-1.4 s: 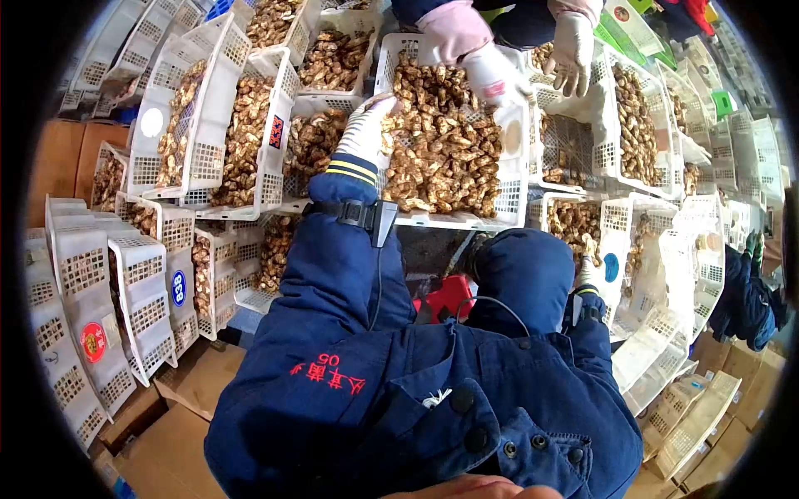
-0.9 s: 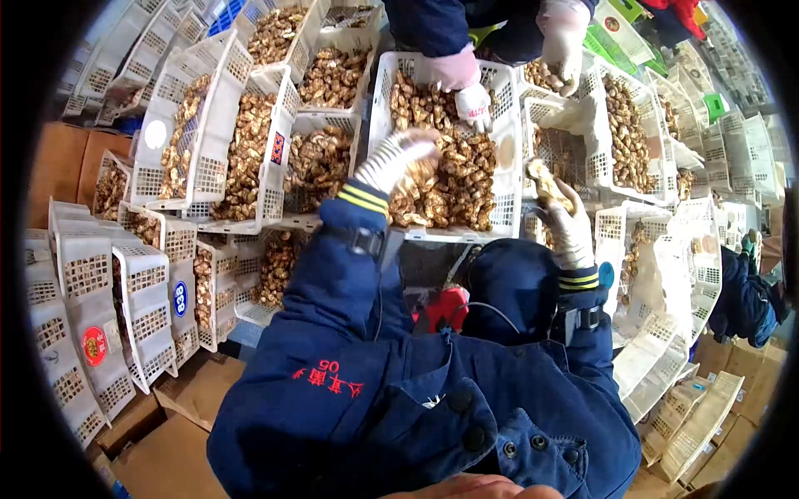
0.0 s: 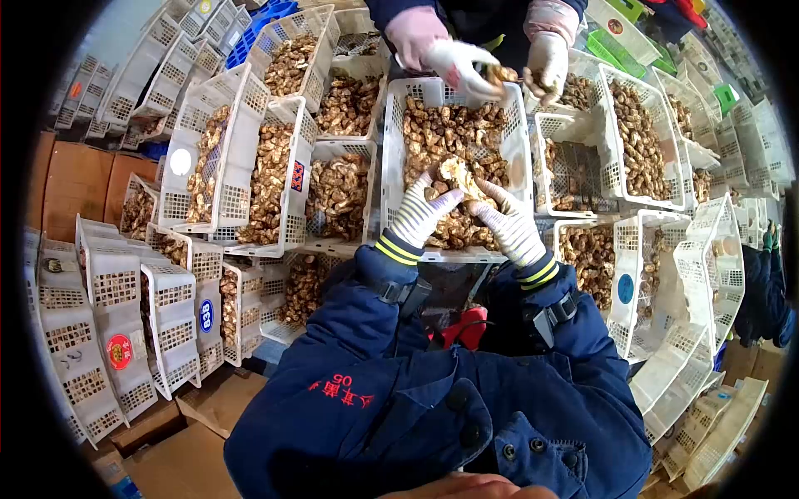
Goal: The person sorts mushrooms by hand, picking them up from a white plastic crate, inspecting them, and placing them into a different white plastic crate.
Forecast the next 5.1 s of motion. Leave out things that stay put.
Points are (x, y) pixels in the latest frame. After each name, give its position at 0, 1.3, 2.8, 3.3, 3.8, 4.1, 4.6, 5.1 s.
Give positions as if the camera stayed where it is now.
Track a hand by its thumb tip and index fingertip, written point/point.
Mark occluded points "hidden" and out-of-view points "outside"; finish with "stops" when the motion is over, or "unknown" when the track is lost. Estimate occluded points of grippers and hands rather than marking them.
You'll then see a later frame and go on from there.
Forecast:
bunch of pale mushrooms: (459, 178) (383, 176) (356, 168) (357, 169) stops
left hand: (460, 192)/(451, 162) (376, 175)/(369, 142) (335, 150)/(341, 144) (334, 151)/(340, 144) (337, 155)/(341, 144) (337, 154)/(341, 145) (342, 152)/(346, 145) (344, 154)/(346, 144)
right hand: (475, 207)/(476, 186) (466, 184)/(460, 173) (396, 244)/(399, 226) (422, 190)/(417, 190) (424, 181)/(417, 179) (432, 173)/(429, 173) (420, 167)/(416, 154) (424, 154)/(424, 151)

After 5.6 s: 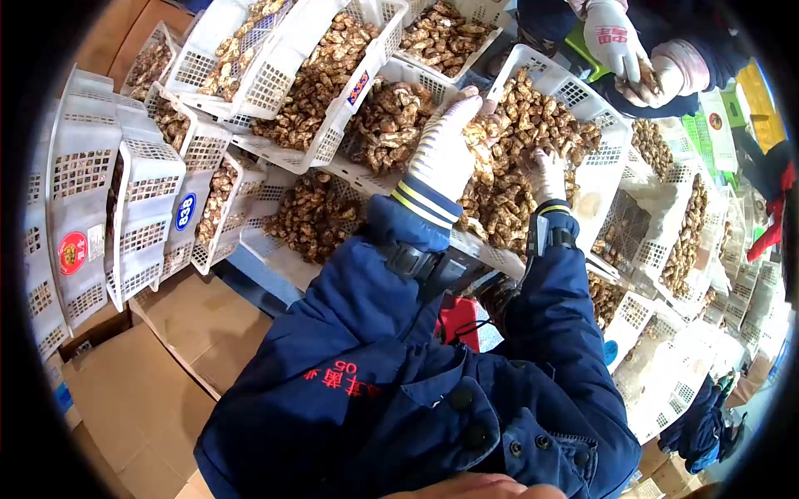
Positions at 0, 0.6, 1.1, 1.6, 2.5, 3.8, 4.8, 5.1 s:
bunch of pale mushrooms: (481, 142) (484, 147) (478, 148) (476, 144) (471, 137) hidden (499, 128) (509, 137)
brown-capped mushroom: hidden hidden hidden (505, 149) (521, 166) (480, 133) (524, 159) (538, 171)
left hand: (470, 118)/(478, 97) (476, 140)/(489, 103) (471, 121)/(478, 102) (464, 112)/(474, 99) (454, 99)/(450, 94) (446, 98)/(455, 94) (458, 88)/(515, 90) (483, 97)/(525, 101)
right hand: (539, 149)/(541, 143) (526, 119)/(537, 105) (532, 142)/(537, 135) (496, 151)/(502, 137) (543, 148)/(526, 140) (502, 128)/(495, 107) (521, 180)/(537, 153) (532, 194)/(549, 162)

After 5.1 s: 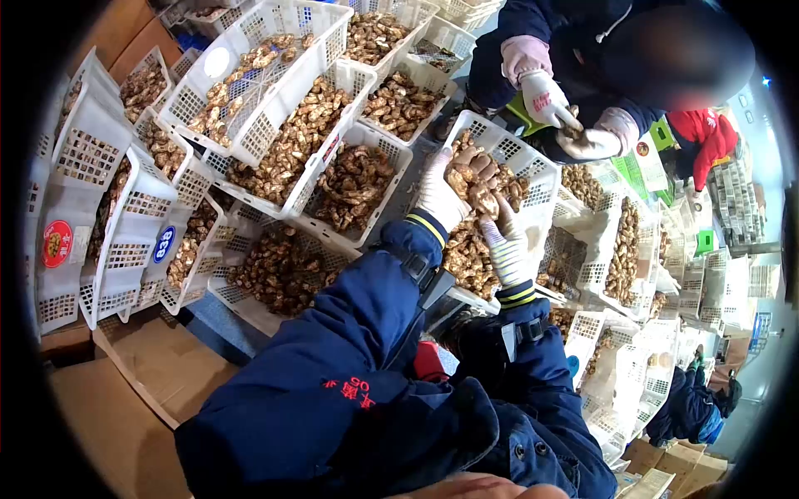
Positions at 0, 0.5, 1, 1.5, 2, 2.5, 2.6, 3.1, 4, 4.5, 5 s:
bunch of pale mushrooms: (463, 180) (494, 196) (505, 208) (523, 255) hidden hidden hidden hidden hidden hidden hidden
brown-capped mushroom: (486, 202) (570, 236) hidden hidden hidden hidden hidden hidden hidden hidden hidden
plump tan mushroom: hidden hidden hidden hidden hidden hidden hidden (505, 219) (464, 179) stops
left hand: (443, 151)/(474, 152) (477, 161)/(512, 165) (504, 176)/(529, 180) (541, 220)/(539, 216) (467, 162)/(467, 172) (445, 136)/(448, 148) (442, 133)/(444, 149) (436, 132)/(451, 143) (457, 152)/(466, 159) (465, 162)/(469, 159) (465, 161)/(468, 156)
right hand: (483, 219)/(493, 195) (577, 234)/(569, 228) (626, 316)/(621, 303) (537, 236)/(527, 234) (583, 249)/(579, 249) (488, 234)/(489, 230) (472, 240)/(480, 231) (500, 224)/(505, 220) (487, 194)/(485, 180) (488, 220)/(491, 211) (483, 218)/(489, 207)

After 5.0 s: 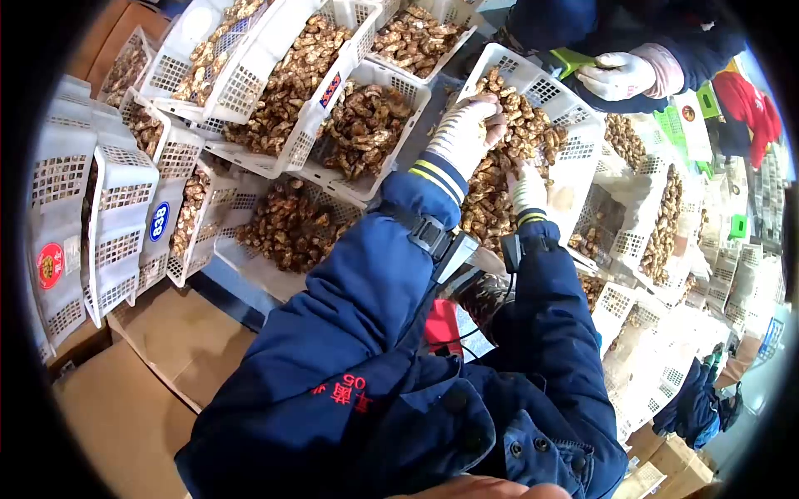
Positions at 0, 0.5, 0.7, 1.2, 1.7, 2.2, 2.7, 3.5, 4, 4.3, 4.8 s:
small brown mushroom: hidden hidden hidden hidden hidden (488, 204) (530, 174) hidden hidden hidden hidden
left hand: (488, 105)/(493, 99) (495, 110)/(500, 104) (496, 111)/(500, 104) (489, 105)/(494, 100) (489, 105)/(496, 100) (488, 102)/(496, 99) (532, 148)/(535, 139) (521, 121)/(526, 116) (515, 115)/(520, 112) (511, 112)/(518, 111) (500, 113)/(511, 101)
right hand: (512, 171)/(520, 159) (547, 159)/(550, 146) (564, 148)/(564, 129) (567, 170)/(567, 157) (557, 230)/(560, 218) (489, 209)/(493, 198) (546, 183)/(535, 169) (487, 223)/(491, 207) (484, 228)/(492, 216) (487, 200)/(488, 182) (528, 178)/(525, 176)

